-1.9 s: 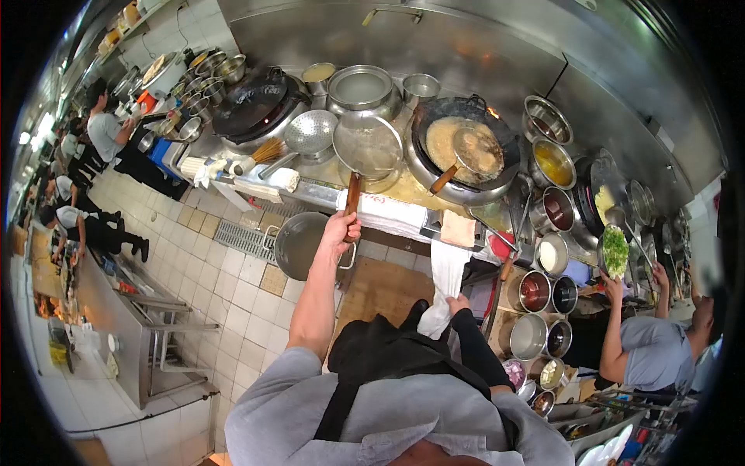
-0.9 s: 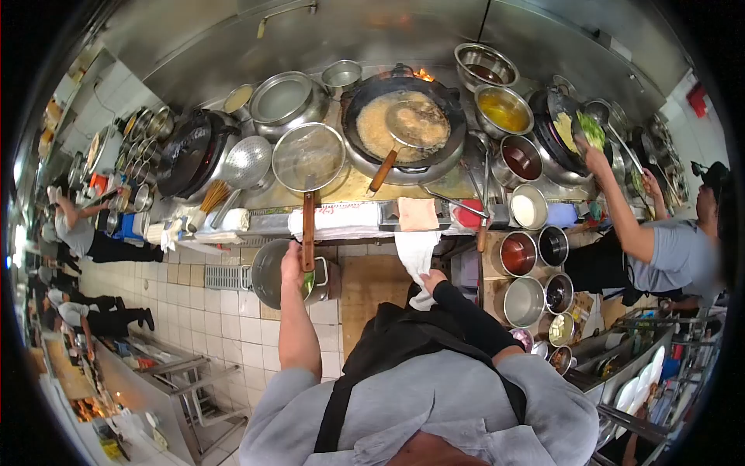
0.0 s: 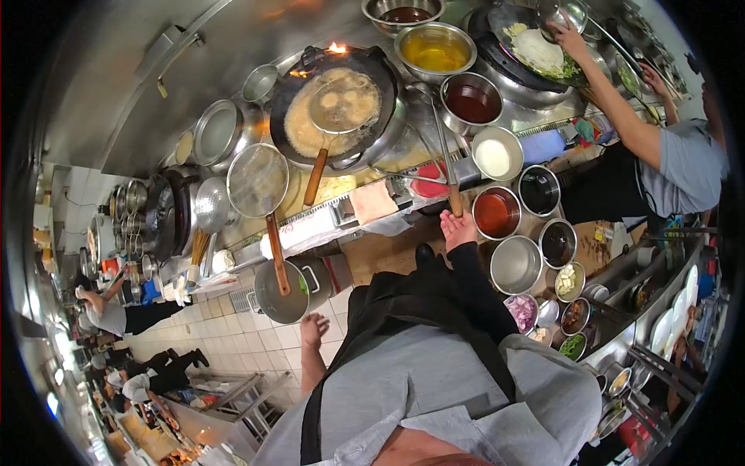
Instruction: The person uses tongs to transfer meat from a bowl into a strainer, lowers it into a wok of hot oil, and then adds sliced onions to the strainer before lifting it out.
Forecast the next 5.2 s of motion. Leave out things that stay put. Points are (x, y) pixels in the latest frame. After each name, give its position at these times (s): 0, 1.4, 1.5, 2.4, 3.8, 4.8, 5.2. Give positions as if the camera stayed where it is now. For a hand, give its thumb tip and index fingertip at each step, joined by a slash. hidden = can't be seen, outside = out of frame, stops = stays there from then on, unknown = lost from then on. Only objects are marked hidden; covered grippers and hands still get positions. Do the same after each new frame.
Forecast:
mesh skimmer with round wooden handle: (343, 106) (339, 100) (337, 98) (264, 123) (245, 188) (259, 182) (259, 182)
long steel ladle: (420, 97) (397, 89) (390, 85) (264, 68) (206, 170) outside outside
small portion of meat slices: hidden (339, 106) (338, 103) (259, 127) (223, 160) (468, 457) (454, 451)
left hand: (317, 315)/(318, 315) (312, 182)/(316, 183) (309, 182)/(310, 185) (235, 243)/(240, 243) (255, 262)/(262, 262) (427, 416)/(422, 415) (462, 449)/(450, 437)
right hand: (466, 209)/(456, 211) (389, 222)/(395, 218) (386, 229)/(393, 221) (316, 227)/(321, 215) (251, 257)/(243, 261) (363, 458)/(366, 459) (360, 455)/(363, 458)

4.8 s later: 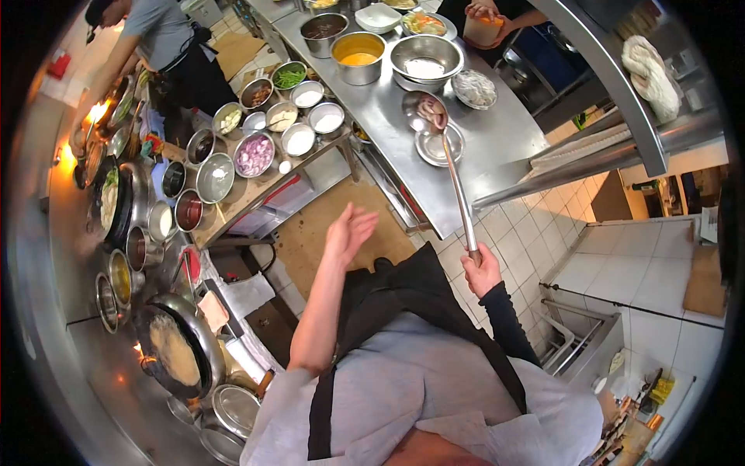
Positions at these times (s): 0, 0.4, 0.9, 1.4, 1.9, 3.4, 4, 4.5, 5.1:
mesh skimmer with round wooden handle: (237, 408) (237, 408) (237, 408) (237, 408) (237, 408) (239, 411) (192, 432) (152, 332) (155, 352)
long steel ladle: (424, 112) (455, 119) (393, 107) (151, 273) (148, 289) stops
small portion of meat slices: (432, 113) (442, 135) (442, 135) (442, 135) hidden hidden hidden hidden hidden
left hand: (350, 205)/(365, 209) (404, 130)/(418, 151) (314, 249)/(326, 252) (249, 304)/(255, 302) (193, 280)/(202, 270) (275, 396)/(273, 393) (321, 377)/(324, 372) (382, 331)/(385, 331) (363, 354)/(364, 352)
right hand: (464, 259)/(466, 254) (473, 262)/(479, 255) (437, 252)/(434, 249) (224, 266)/(217, 260) (170, 272)/(160, 265) (246, 389)/(256, 385) (197, 395)/(186, 394) (164, 318)/(165, 317) (158, 324)/(160, 323)

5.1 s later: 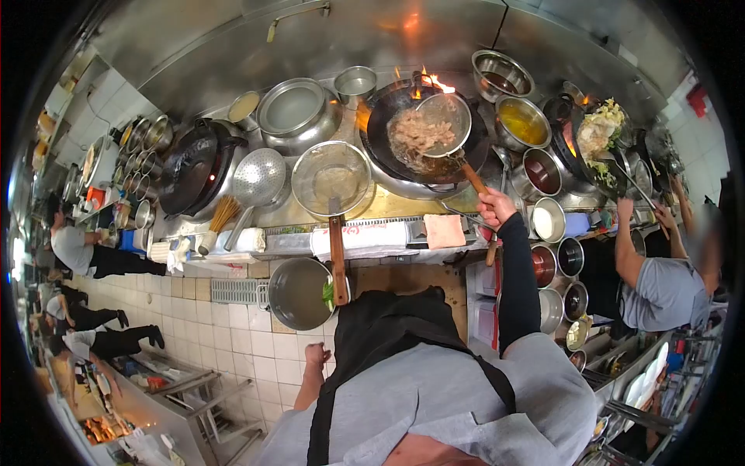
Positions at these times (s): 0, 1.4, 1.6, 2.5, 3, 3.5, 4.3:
mesh skimmer with round wooden handle: (441, 125) (427, 94) (421, 112) (427, 119) (449, 101) (434, 110) (437, 101)
left hand: (324, 343)/(324, 342) (339, 346)/(340, 347) (341, 340)/(342, 340) (375, 366)/(373, 366) (379, 369)/(378, 370) (362, 363)/(362, 364) (348, 356)/(346, 360)
right hand: (483, 195)/(479, 189) (474, 186)/(478, 161) (474, 184)/(476, 160) (497, 189)/(496, 166) (506, 189)/(509, 167) (491, 185)/(492, 162) (473, 194)/(481, 172)

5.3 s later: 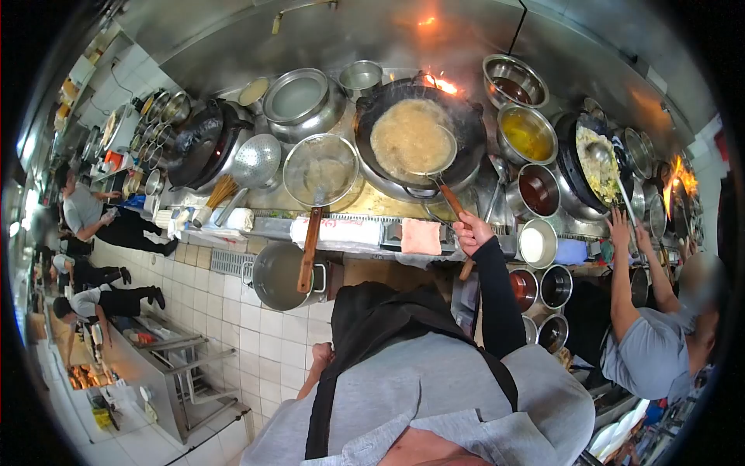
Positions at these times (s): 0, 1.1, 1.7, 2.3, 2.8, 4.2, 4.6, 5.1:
mesh skimmer with round wooden handle: (427, 149) (434, 95) (425, 123) (455, 155) (395, 168) (324, 172) stops
left hand: (331, 348)/(333, 351) (313, 337)/(313, 338) (308, 342)/(309, 345) (301, 338)/(302, 340) (299, 333)/(300, 335) (299, 354)/(299, 349) (289, 321)/(290, 320) (303, 332)/(304, 330)
right hand: (464, 214)/(460, 209) (451, 188)/(460, 169) (448, 215)/(455, 196) (439, 225)/(442, 224) (416, 223)/(414, 232) (343, 252)/(342, 265) (424, 328)/(426, 330) (420, 342)/(421, 344)

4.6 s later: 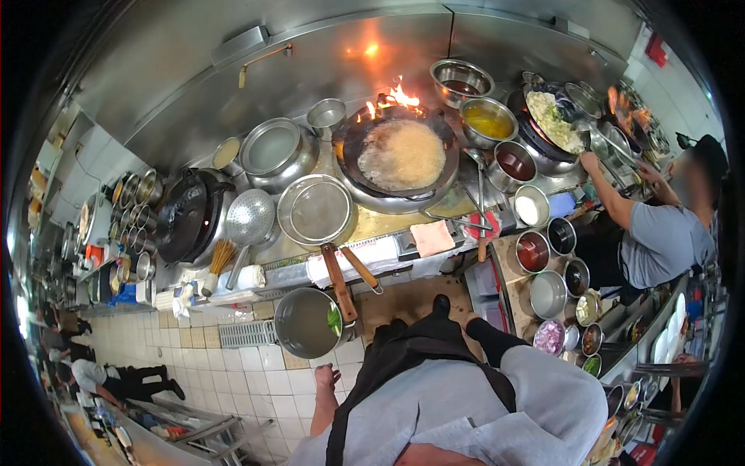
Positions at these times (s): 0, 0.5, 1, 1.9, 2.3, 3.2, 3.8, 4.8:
left hand: (331, 364)/(331, 363) (347, 371)/(346, 369) (349, 371)/(348, 369) (344, 376)/(343, 374) (347, 380)/(347, 379) stops
right hand: (460, 324)/(462, 325) (462, 337)/(464, 339) (450, 316)/(453, 314) (448, 316)/(450, 314) (447, 315)/(449, 313) (447, 314)/(450, 314) (448, 314)/(450, 314) (389, 275)/(387, 286)

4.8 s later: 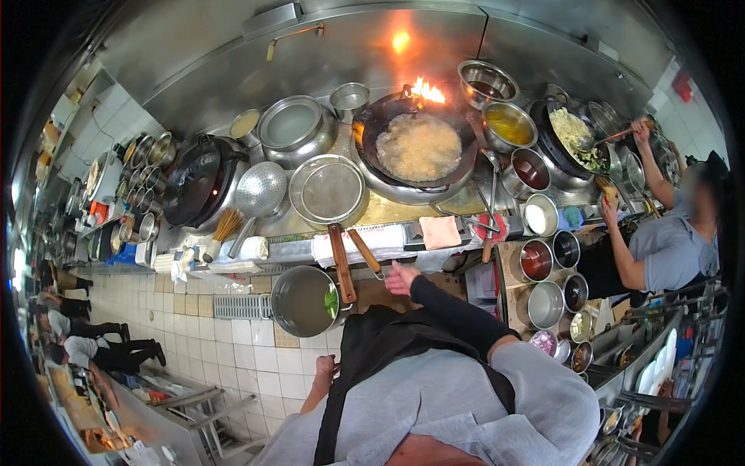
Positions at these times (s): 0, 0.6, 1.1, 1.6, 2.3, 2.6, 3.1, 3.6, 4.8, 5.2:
mesh skimmer with round wooden handle: (331, 190) (363, 113) (451, 130) (425, 150) (423, 128) (409, 122) (406, 141) (390, 124) (419, 110) (460, 127)
left hand: (337, 362)/(336, 362) (346, 370)/(343, 371) (340, 354)/(341, 353) (348, 361)/(349, 361) (338, 357)/(339, 357) (341, 365)/(341, 364) (355, 364)/(355, 364) (371, 358)/(368, 359) (392, 376)/(392, 376) (371, 354)/(371, 355)
right hand: (393, 262)/(389, 274) (420, 210)/(422, 205) (488, 193)/(490, 187) (491, 205)/(488, 205) (467, 210)/(468, 198) (463, 206)/(466, 190) (469, 210)/(469, 191) (470, 193)/(469, 175) (496, 167)/(495, 152) (511, 169)/(510, 163)

